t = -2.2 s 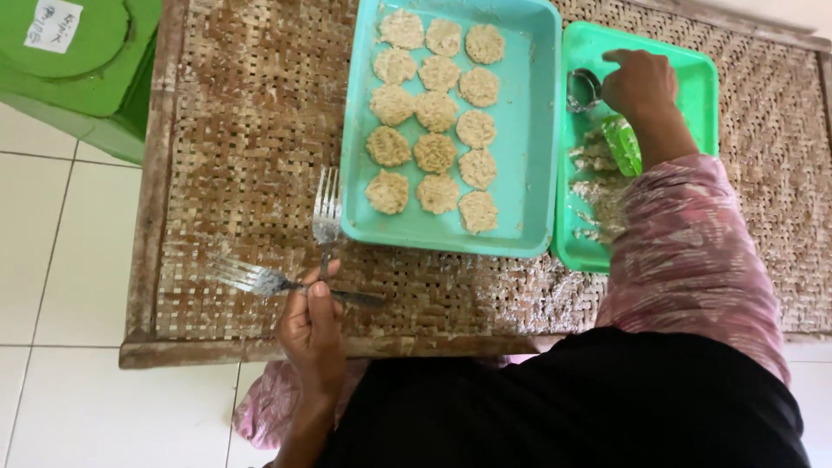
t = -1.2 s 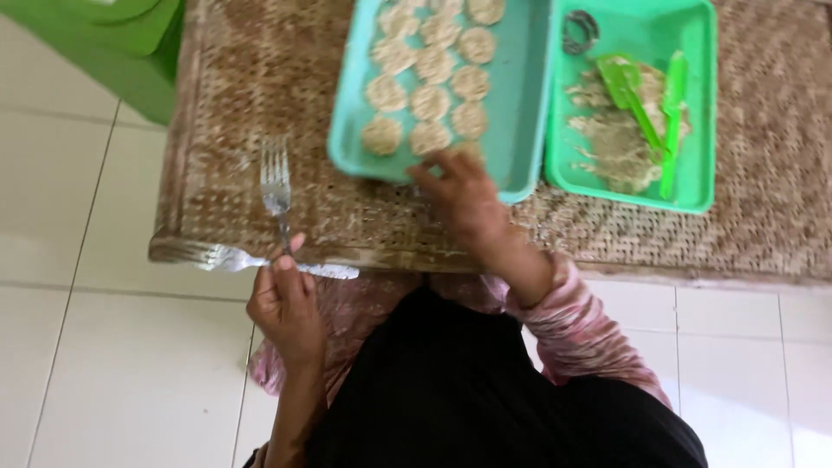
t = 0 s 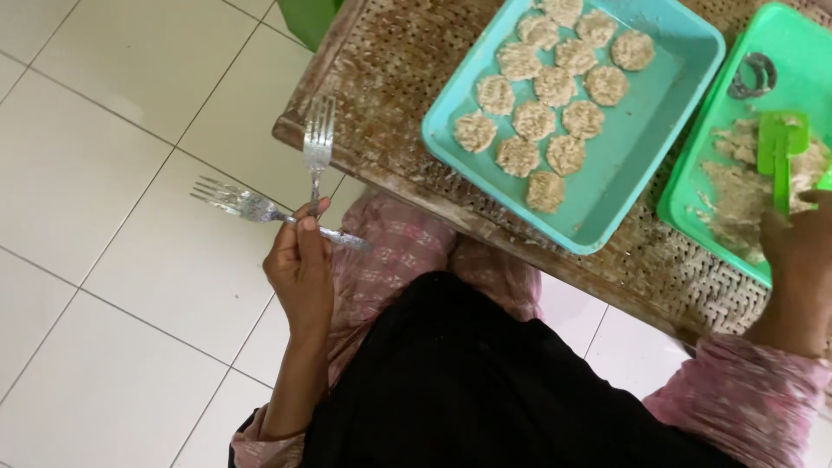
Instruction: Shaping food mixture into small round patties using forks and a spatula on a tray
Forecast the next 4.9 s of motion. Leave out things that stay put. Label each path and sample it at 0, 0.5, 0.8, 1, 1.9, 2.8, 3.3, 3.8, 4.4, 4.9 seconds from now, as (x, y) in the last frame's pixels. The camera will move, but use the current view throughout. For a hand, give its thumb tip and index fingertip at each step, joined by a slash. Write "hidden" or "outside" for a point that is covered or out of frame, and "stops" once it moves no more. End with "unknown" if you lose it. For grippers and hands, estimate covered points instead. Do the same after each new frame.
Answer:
two metal forks: (299, 202) (318, 188) (339, 165) (345, 166) (307, 170) (337, 183) (585, 228) (747, 248) (741, 133) (741, 237)
green wide-blade spatula: (781, 166) (747, 160) (718, 154) (653, 156) (562, 134) (507, 142) (683, 181) (750, 232) (751, 275) (729, 250)
left hand: (311, 222)/(325, 209) (323, 214)/(342, 200) (338, 189)/(358, 175) (343, 191)/(355, 177) (308, 196)/(317, 178) (327, 210)/(342, 188) (544, 238)/(541, 233) (697, 229)/(685, 231) (697, 145)/(677, 149) (705, 231)/(690, 228)

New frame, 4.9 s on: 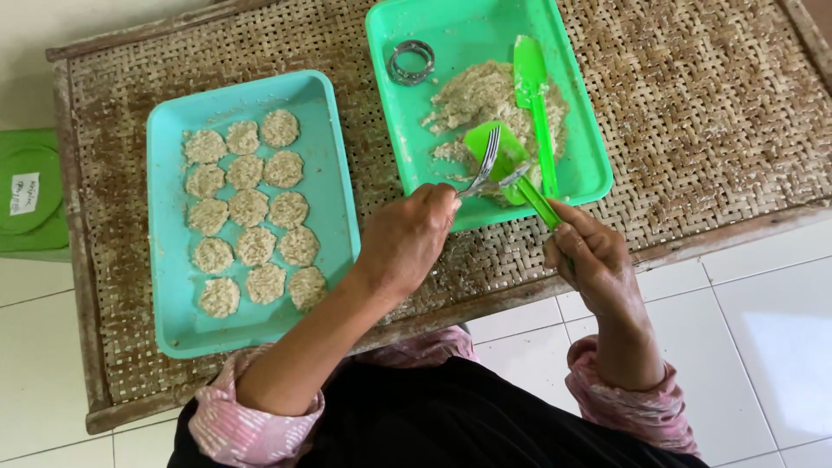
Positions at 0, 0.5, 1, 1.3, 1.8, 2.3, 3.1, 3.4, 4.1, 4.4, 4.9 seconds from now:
two metal forks: (478, 182) (420, 142) (474, 181) (442, 156) (447, 161) (441, 179) (289, 233) (155, 304) (190, 294) (212, 304) (192, 310)
green wide-blade spatula: (515, 178) (529, 179) (515, 178) (545, 179) (559, 178) (490, 183) (578, 158) (612, 117) (533, 142) (331, 217) (296, 233)
left hand: (447, 199)/(444, 201) (411, 165)/(416, 174) (445, 207)/(442, 212) (428, 180)/(424, 189) (434, 164)/(442, 179) (433, 177)/(443, 197) (276, 259)/(301, 275) (156, 319)/(184, 322) (183, 306)/(207, 321) (211, 320)/(216, 346) (194, 326)/(207, 353)
right hand: (563, 229)/(549, 200) (569, 226)/(561, 196) (562, 226)/(549, 202) (587, 236)/(576, 216) (590, 234)/(582, 214) (519, 249)/(513, 224) (618, 189)/(599, 166) (650, 180)/(632, 148) (575, 187)/(561, 151) (367, 220)/(349, 200) (320, 235)/(310, 218)

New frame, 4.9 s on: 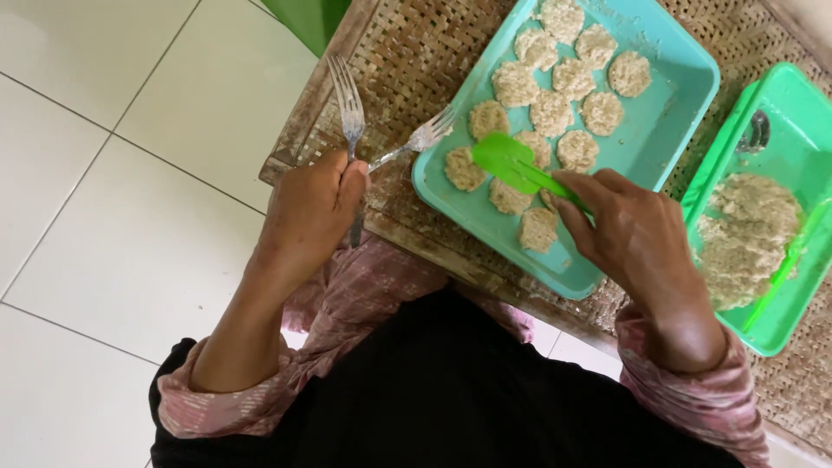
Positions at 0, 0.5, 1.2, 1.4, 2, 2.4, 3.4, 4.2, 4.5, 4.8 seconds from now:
two metal forks: (369, 151) (363, 160) (367, 160) (370, 163) (368, 152) (365, 153) (321, 149) (243, 187) (268, 184) (274, 186)
green wide-blade spatula: (530, 173) (527, 173) (503, 171) (498, 156) (548, 158) (526, 150) (487, 154) (373, 130) (355, 132) (360, 127)
round beige patty: (465, 168) (465, 168) (465, 168) (465, 168) (465, 168) (465, 168) (428, 167) (317, 164) (302, 164) (306, 162)
left hand: (360, 169)/(343, 201) (357, 175)/(344, 205) (362, 177)/(353, 208) (361, 179)/(350, 209) (358, 167)/(339, 193) (354, 169)/(337, 194) (309, 168)/(301, 203) (241, 203)/(257, 239) (264, 210)/(264, 241) (264, 212)/(262, 236)
right hand: (559, 198)/(558, 173) (561, 185)/(552, 166) (538, 180)/(535, 168) (536, 171)/(539, 155) (591, 172)/(584, 153) (575, 152)/(560, 131) (529, 150)/(511, 141) (405, 102)/(382, 100) (391, 94)/(377, 101) (406, 81)/(381, 91)

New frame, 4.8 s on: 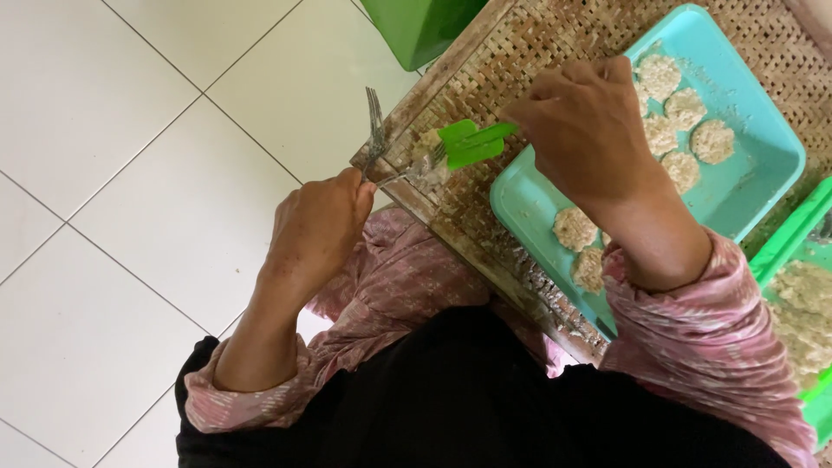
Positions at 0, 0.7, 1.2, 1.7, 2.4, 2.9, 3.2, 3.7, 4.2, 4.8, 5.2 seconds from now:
two metal forks: (385, 164) (385, 162) (354, 153) (350, 165) (323, 158) (349, 153) (346, 152) (351, 149) (351, 148) (366, 153) (373, 150)
green wide-blade spatula: (484, 138) (488, 122) (496, 109) (490, 105) (461, 130) (489, 116) (501, 122) (497, 158) (496, 136) (503, 136) (515, 123)
left hand: (369, 184)/(355, 205) (372, 180)/(361, 205) (352, 170)/(343, 209) (342, 177)/(338, 213) (319, 173)/(327, 205) (341, 165)/(341, 202) (340, 166)/(343, 197) (343, 162)/(348, 195) (343, 162)/(351, 194) (359, 165)/(354, 202) (364, 164)/(357, 203)
right hand: (546, 112)/(518, 112) (539, 89)/(522, 92) (561, 100)/(538, 92) (554, 89)/(531, 93) (523, 93)/(499, 111) (566, 85)/(537, 96) (580, 88)/(543, 99) (565, 120)/(530, 128) (548, 128)/(526, 115) (555, 115)/(528, 113) (570, 109)/(550, 104)

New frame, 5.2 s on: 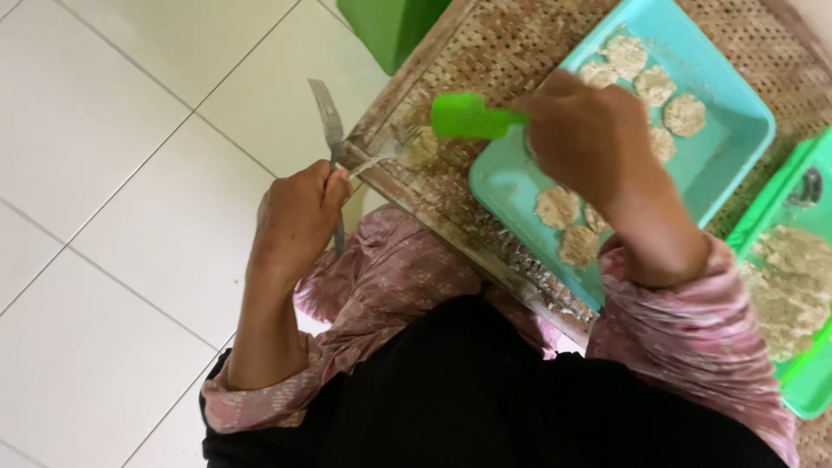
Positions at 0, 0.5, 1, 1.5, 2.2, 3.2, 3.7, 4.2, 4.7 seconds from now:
two metal forks: (351, 156) (378, 147) (360, 155) (359, 161) (377, 161) (372, 164) stops
green wide-blade spatula: (486, 118) (612, 167) (589, 126) (570, 122) (601, 130) (592, 165) (577, 133) (594, 131) (578, 138)
left hand: (343, 170)/(340, 209) (371, 163)/(363, 198) (356, 168)/(355, 202) (354, 174)/(355, 208) (370, 176)/(367, 206) (367, 178)/(361, 210) (365, 182)/(364, 213) (365, 184)/(358, 219) (366, 186)/(357, 221)
right hand: (538, 100)/(518, 96) (670, 169)/(667, 172) (646, 128)/(649, 154) (622, 117)/(640, 139) (655, 138)/(663, 176) (635, 157)/(637, 172) (617, 133)/(618, 140) (647, 130)/(631, 117) (637, 134)/(613, 129)

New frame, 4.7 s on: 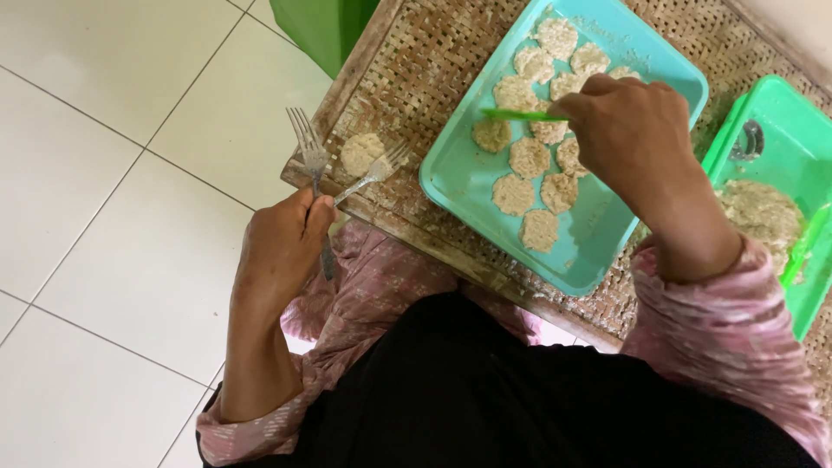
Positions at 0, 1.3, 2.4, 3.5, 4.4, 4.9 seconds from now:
two metal forks: (331, 183) (385, 169) (338, 159) (333, 136) (340, 134) (347, 122)
green wide-blade spatula: (528, 116) (593, 110) (525, 128) (421, 98) (431, 97) (435, 99)
round beige patty: (491, 133) (491, 133) (479, 131) (374, 109) (381, 108) (381, 109)
left hand: (326, 201)/(326, 236) (378, 182)/(365, 219) (334, 174)/(339, 207) (328, 155)/(326, 188) (333, 151)/(331, 182) (341, 139)/(339, 172)
right hand: (583, 102)/(560, 100) (648, 116)/(636, 104) (572, 119)/(564, 112) (458, 76)/(458, 81) (484, 74)/(491, 89) (490, 68)/(509, 89)

